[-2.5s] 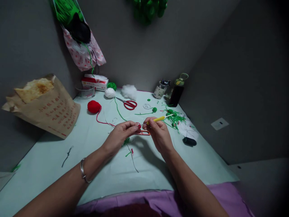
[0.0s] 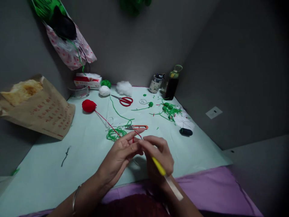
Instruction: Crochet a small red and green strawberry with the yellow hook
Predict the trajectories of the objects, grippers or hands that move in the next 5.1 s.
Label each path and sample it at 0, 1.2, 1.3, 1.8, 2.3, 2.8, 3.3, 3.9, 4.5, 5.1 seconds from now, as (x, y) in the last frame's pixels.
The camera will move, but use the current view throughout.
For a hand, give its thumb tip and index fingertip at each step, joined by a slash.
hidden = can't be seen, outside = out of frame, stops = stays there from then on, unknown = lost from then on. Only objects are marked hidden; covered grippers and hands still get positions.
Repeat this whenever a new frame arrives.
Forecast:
yellow crochet hook: (158, 166) (166, 134) (170, 141) (168, 137) (171, 150) (151, 166) (169, 140) (166, 148) (167, 135) (167, 141)
small red crochet piece: (141, 142) (139, 142) (139, 142) (138, 142) (137, 140) (135, 141) (137, 141) (136, 138) (140, 141) (139, 141)
right hand: (145, 147)/(141, 141) (156, 135)/(149, 138) (155, 139)/(147, 138) (157, 138)/(149, 140) (153, 144)/(145, 141) (141, 148)/(136, 141) (156, 138)/(150, 139) (151, 143)/(144, 140) (157, 135)/(149, 137) (153, 139)/(146, 140)

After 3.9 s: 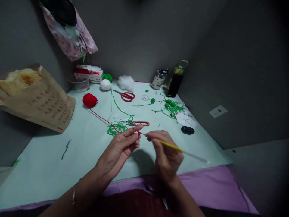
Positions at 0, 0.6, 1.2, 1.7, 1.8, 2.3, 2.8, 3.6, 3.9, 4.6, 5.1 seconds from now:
yellow crochet hook: (170, 145) (171, 132) (172, 139) (174, 146) (177, 139) (167, 148) (166, 147) (180, 145) (171, 142) (177, 140) (159, 162)
small red crochet piece: (139, 134) (142, 137) (142, 137) (141, 135) (141, 135) (143, 138) (143, 138) (142, 136) (144, 138) (141, 136) (143, 141)
left hand: (141, 134)/(142, 127) (141, 134)/(144, 124) (143, 136)/(144, 124) (143, 135)/(144, 128) (141, 134)/(142, 128) (144, 134)/(144, 126) (143, 134)/(141, 121) (141, 135)/(143, 127) (145, 138)/(147, 128) (141, 134)/(141, 128) (145, 138)/(145, 124)
right hand: (154, 139)/(148, 136) (160, 132)/(152, 133) (156, 135)/(149, 136) (156, 140)/(150, 137) (162, 135)/(157, 135) (149, 140)/(143, 136) (149, 139)/(144, 137) (159, 140)/(151, 138) (153, 139)/(147, 137) (162, 136)/(156, 135) (150, 144)/(143, 138)

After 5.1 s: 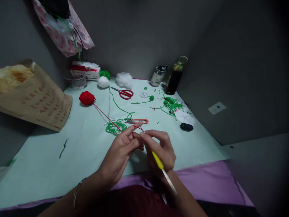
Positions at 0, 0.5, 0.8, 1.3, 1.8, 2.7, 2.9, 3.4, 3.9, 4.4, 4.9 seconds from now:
yellow crochet hook: (157, 160) (167, 149) (171, 135) (169, 137) (176, 135) (180, 137) (182, 140) (179, 140) (173, 138) (168, 138) (174, 135)
left hand: (144, 135)/(143, 121) (144, 136)/(143, 121) (144, 135)/(144, 122) (145, 133)/(144, 121) (143, 134)/(142, 122) (144, 134)/(143, 123) (143, 135)/(142, 123) (143, 135)/(142, 123) (145, 140)/(137, 117) (146, 137)/(141, 118) (142, 133)/(142, 120)
right hand: (148, 141)/(141, 136) (150, 137)/(145, 133) (154, 131)/(151, 129) (151, 133)/(148, 131) (163, 132)/(157, 133) (164, 134)/(159, 135) (165, 136)/(159, 136) (163, 136)/(157, 136) (157, 137)/(151, 138) (153, 135)/(148, 134) (158, 133)/(153, 134)

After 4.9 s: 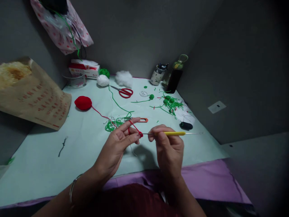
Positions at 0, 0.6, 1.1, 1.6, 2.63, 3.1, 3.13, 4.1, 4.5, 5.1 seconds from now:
yellow crochet hook: (173, 134) (167, 133) (171, 131) (175, 142) (175, 142) (169, 138) (169, 138) (166, 161) (177, 133) (173, 139)
small red crochet piece: (140, 135) (144, 135) (142, 136) (141, 135) (139, 133) (143, 137) (143, 137) (148, 136) stops
left hand: (142, 132)/(141, 118) (144, 135)/(139, 117) (140, 132)/(142, 120) (140, 132)/(142, 123) (140, 132)/(141, 122) (146, 138)/(145, 122) (145, 136)/(145, 122) (152, 137)/(145, 119) (145, 134)/(147, 123) (148, 136)/(148, 123)
right hand: (158, 132)/(153, 132) (153, 131)/(147, 130) (160, 131)/(152, 131) (157, 137)/(150, 135) (157, 136)/(152, 135) (153, 134)/(147, 132) (153, 134)/(147, 132) (152, 140)/(148, 135) (164, 133)/(158, 134) (156, 134)/(151, 134)

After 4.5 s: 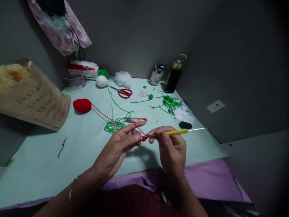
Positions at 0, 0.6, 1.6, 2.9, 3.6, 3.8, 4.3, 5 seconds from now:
yellow crochet hook: (175, 133) (170, 138) (169, 140) (170, 132) (163, 136) (164, 134) (161, 133) (161, 140)
small red crochet piece: (144, 139) (145, 137) (143, 137) (146, 136) (145, 139) (148, 137) (144, 133) (140, 133)
left hand: (143, 133)/(145, 122) (146, 136)/(146, 123) (145, 134)/(145, 124) (146, 137)/(145, 123) (142, 133)/(142, 124) (140, 133)/(141, 126) (139, 131)/(137, 120) (141, 131)/(139, 121)
right hand: (162, 132)/(156, 134) (154, 134)/(149, 134) (150, 136)/(145, 133) (156, 131)/(153, 129) (145, 135)/(148, 134) (150, 133)/(152, 131) (145, 131)/(148, 129) (145, 132)/(143, 129)

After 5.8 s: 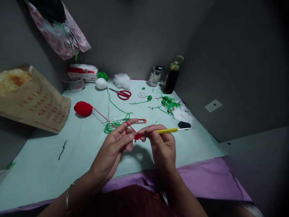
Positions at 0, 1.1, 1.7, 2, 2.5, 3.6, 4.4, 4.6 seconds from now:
yellow crochet hook: (166, 131) (159, 153) (151, 163) (170, 133) (169, 129) (164, 156) (172, 138) (167, 138)
left hand: (137, 131)/(138, 119) (143, 132)/(142, 123) (142, 133)/(142, 122) (139, 133)/(139, 122) (139, 133)/(141, 125) (141, 134)/(141, 124) (138, 132)/(139, 124) (140, 133)/(138, 119)
right hand: (152, 131)/(146, 131) (143, 140)/(138, 134) (143, 141)/(138, 135) (155, 132)/(149, 134) (159, 127)/(154, 130) (147, 142)/(141, 138) (155, 133)/(150, 133) (150, 135)/(146, 133)

